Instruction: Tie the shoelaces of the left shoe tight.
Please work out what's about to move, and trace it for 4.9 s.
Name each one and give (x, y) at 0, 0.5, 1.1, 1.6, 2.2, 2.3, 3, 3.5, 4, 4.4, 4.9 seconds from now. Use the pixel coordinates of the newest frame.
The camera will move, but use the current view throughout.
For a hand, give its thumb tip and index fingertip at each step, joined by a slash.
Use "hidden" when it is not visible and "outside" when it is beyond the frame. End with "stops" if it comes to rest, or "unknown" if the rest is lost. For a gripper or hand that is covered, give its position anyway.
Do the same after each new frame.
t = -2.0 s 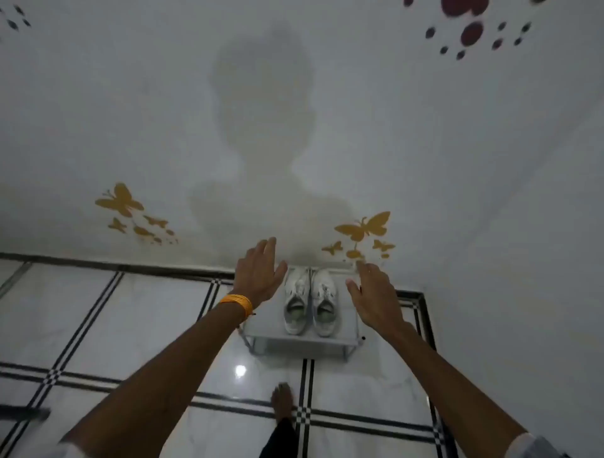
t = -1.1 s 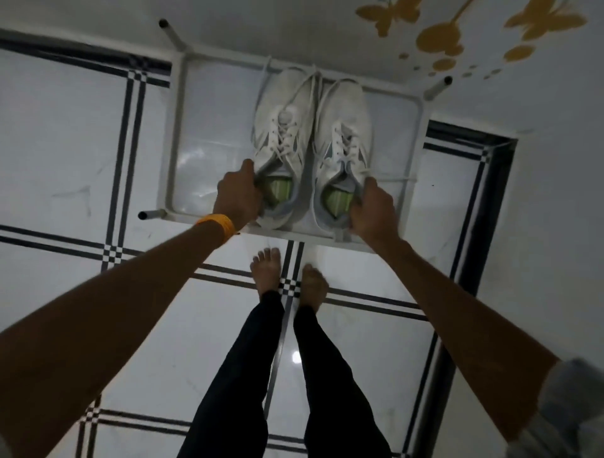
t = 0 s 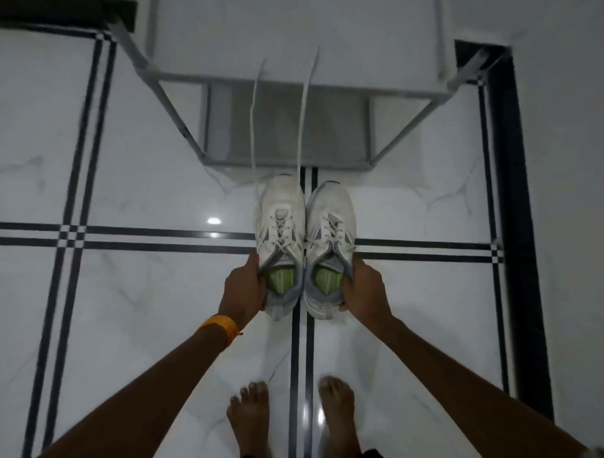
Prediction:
white sneaker with green insole: (281, 246) (290, 261) (290, 264) (297, 267) (296, 278) (296, 279) (296, 274) (296, 282) (296, 267) stops
white sneaker with green insole: (329, 249) (328, 265) (332, 282) stops
left hand: (262, 267)/(264, 256) (279, 272)/(276, 272) (283, 252)/(286, 253) (273, 250)/(278, 252) (305, 239)/(308, 245) (303, 241)/(309, 248) (318, 257)/(316, 238) (306, 242)/(304, 257) (276, 242)/(270, 238) (265, 249)/(264, 235) (284, 260)/(285, 260)
right hand: (344, 272)/(344, 270) (343, 273)/(346, 264) (303, 255)/(300, 257) (318, 259)/(320, 263) (306, 247)/(305, 263) (310, 244)/(303, 258) (312, 226)/(308, 232) (302, 259)/(307, 248) (367, 228)/(362, 226) (354, 246)/(355, 237) (315, 260)/(312, 261)

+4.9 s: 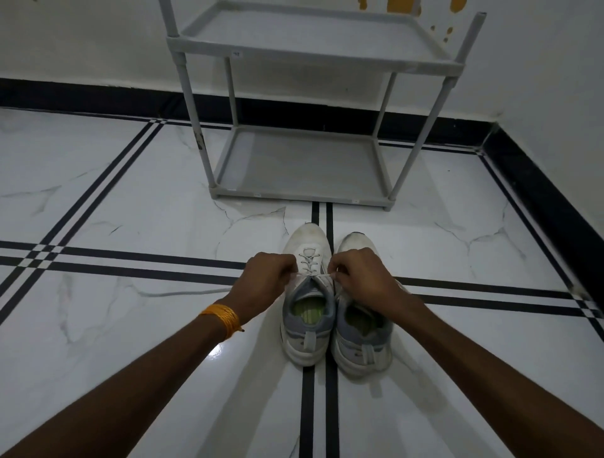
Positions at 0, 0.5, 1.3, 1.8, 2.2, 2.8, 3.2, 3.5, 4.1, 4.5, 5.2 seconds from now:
left hand: (290, 272)/(292, 274) (287, 273)/(282, 277) (306, 241)/(311, 249) (317, 251)/(305, 241) (318, 248)/(311, 251) (312, 256)/(315, 246) (312, 249)/(318, 263) (315, 247)/(317, 259) (282, 238)/(282, 250) (268, 256)/(262, 269) (302, 274)/(308, 261)
right hand: (333, 272)/(329, 275) (335, 278)/(339, 287) (319, 250)/(317, 245) (320, 257)/(306, 246) (320, 257)/(312, 242) (317, 264)/(316, 254) (321, 253)/(321, 242) (312, 254)/(321, 252) (341, 264)/(352, 269) (358, 288)/(362, 294) (320, 285)/(319, 257)

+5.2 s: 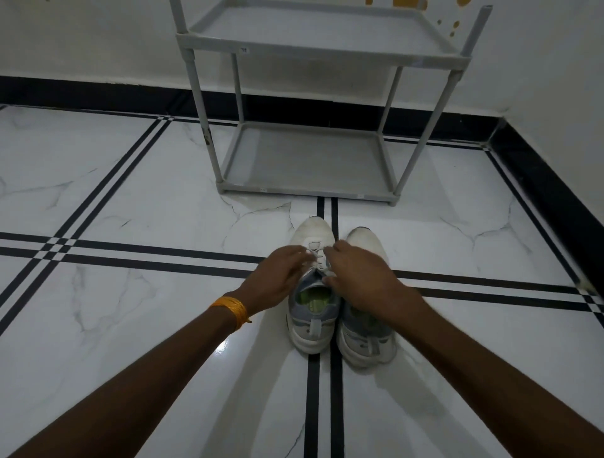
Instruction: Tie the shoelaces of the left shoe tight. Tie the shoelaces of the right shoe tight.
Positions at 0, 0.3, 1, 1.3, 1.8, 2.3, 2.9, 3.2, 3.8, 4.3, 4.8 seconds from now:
white sneaker with green insole: (312, 284) (312, 284) (312, 284) (299, 283) stops
white sneaker with green insole: (364, 304) (364, 304) (364, 304) (364, 304) (366, 292) (366, 287) (364, 288) (368, 290) (371, 294) (397, 302) (388, 305)
left hand: (307, 266)/(313, 254) (309, 272)/(303, 265) (288, 257)/(290, 245) (275, 251)/(278, 240) (347, 269)/(354, 259) (351, 271)/(345, 266) (346, 279)/(335, 273) (352, 263)/(337, 265) (341, 240)/(315, 242) (388, 256)/(364, 253) (381, 191)/(372, 205)
right hand: (325, 276)/(324, 250) (337, 288)/(332, 277) (337, 289)/(333, 272) (330, 285)/(322, 275) (372, 293)/(379, 283) (385, 272)/(387, 279) (359, 282)/(390, 286) (378, 249)/(401, 273) (414, 246)/(421, 258) (374, 198)/(391, 218) (383, 196)/(367, 192)

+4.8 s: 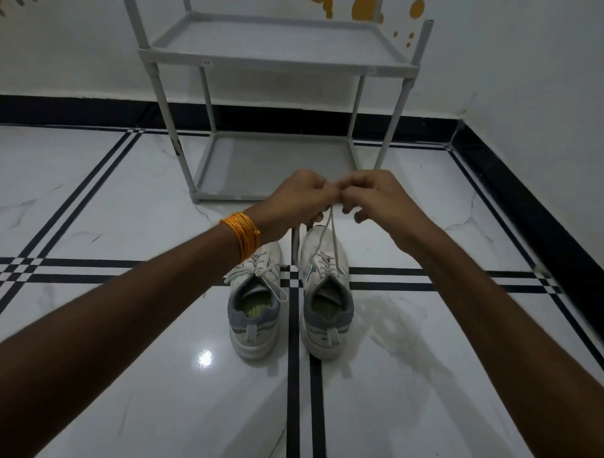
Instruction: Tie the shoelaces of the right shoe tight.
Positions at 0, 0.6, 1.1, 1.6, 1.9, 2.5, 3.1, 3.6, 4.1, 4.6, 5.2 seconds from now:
left hand: (342, 192)/(335, 205) (340, 217)/(342, 200) (331, 198)/(327, 214) (335, 190)/(337, 207) (256, 219)/(262, 215) (320, 266)/(321, 267) (305, 280)/(304, 278) (308, 257)/(295, 269) (321, 242)/(328, 253) (328, 253)/(336, 253) (329, 252)/(330, 258)
right hand: (345, 197)/(330, 194) (344, 123)/(330, 142) (340, 194)/(337, 194) (342, 207)/(344, 210) (406, 232)/(397, 240) (333, 279)/(342, 282) (356, 288)/(353, 291) (345, 266)/(347, 279) (340, 252)/(332, 249) (332, 268)/(325, 252) (334, 263)/(329, 242)

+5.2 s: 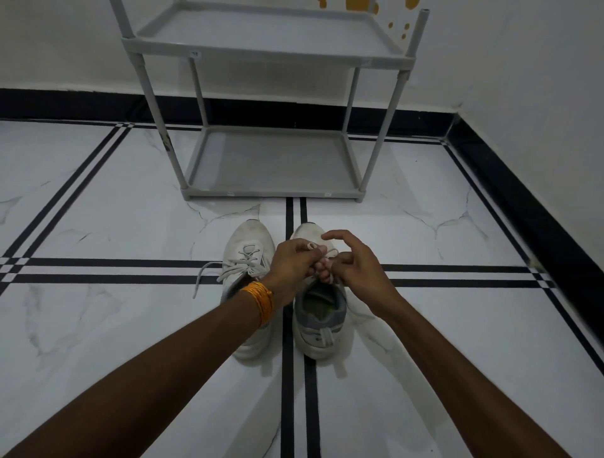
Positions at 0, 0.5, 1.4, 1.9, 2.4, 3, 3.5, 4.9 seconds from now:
left hand: (324, 249)/(324, 255) (330, 256)/(322, 255) (322, 260)/(319, 275) (319, 263)/(314, 272) (313, 266)/(315, 273) (314, 256)/(315, 265) (281, 258)/(283, 252) (290, 250)/(294, 240)
right hand: (328, 260)/(323, 240) (335, 249)/(334, 244) (333, 259)/(323, 260) (335, 264)/(347, 262) (332, 265)/(324, 262) (330, 255)/(329, 262) (369, 255)/(375, 260) (357, 253)/(359, 267)

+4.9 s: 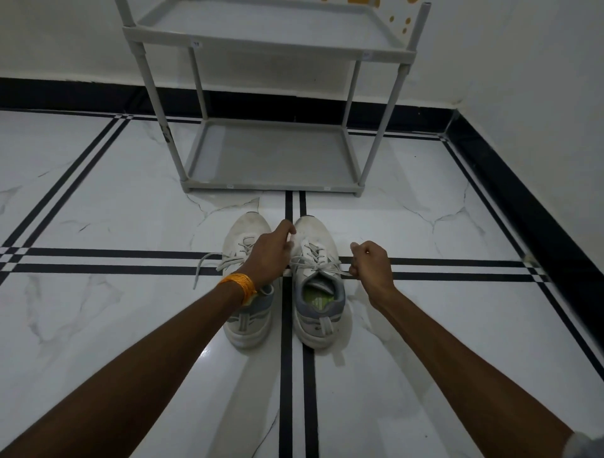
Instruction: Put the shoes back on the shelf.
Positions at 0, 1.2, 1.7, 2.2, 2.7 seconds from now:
white sneaker with green insole: (244, 267) (247, 174) outside outside outside
white sneaker with green insole: (317, 280) (317, 188) outside outside outside
left hand: (289, 242)/(293, 232) (226, 187)/(223, 166) outside outside outside
right hand: (355, 246)/(357, 259) (353, 195)/(346, 175) outside outside outside

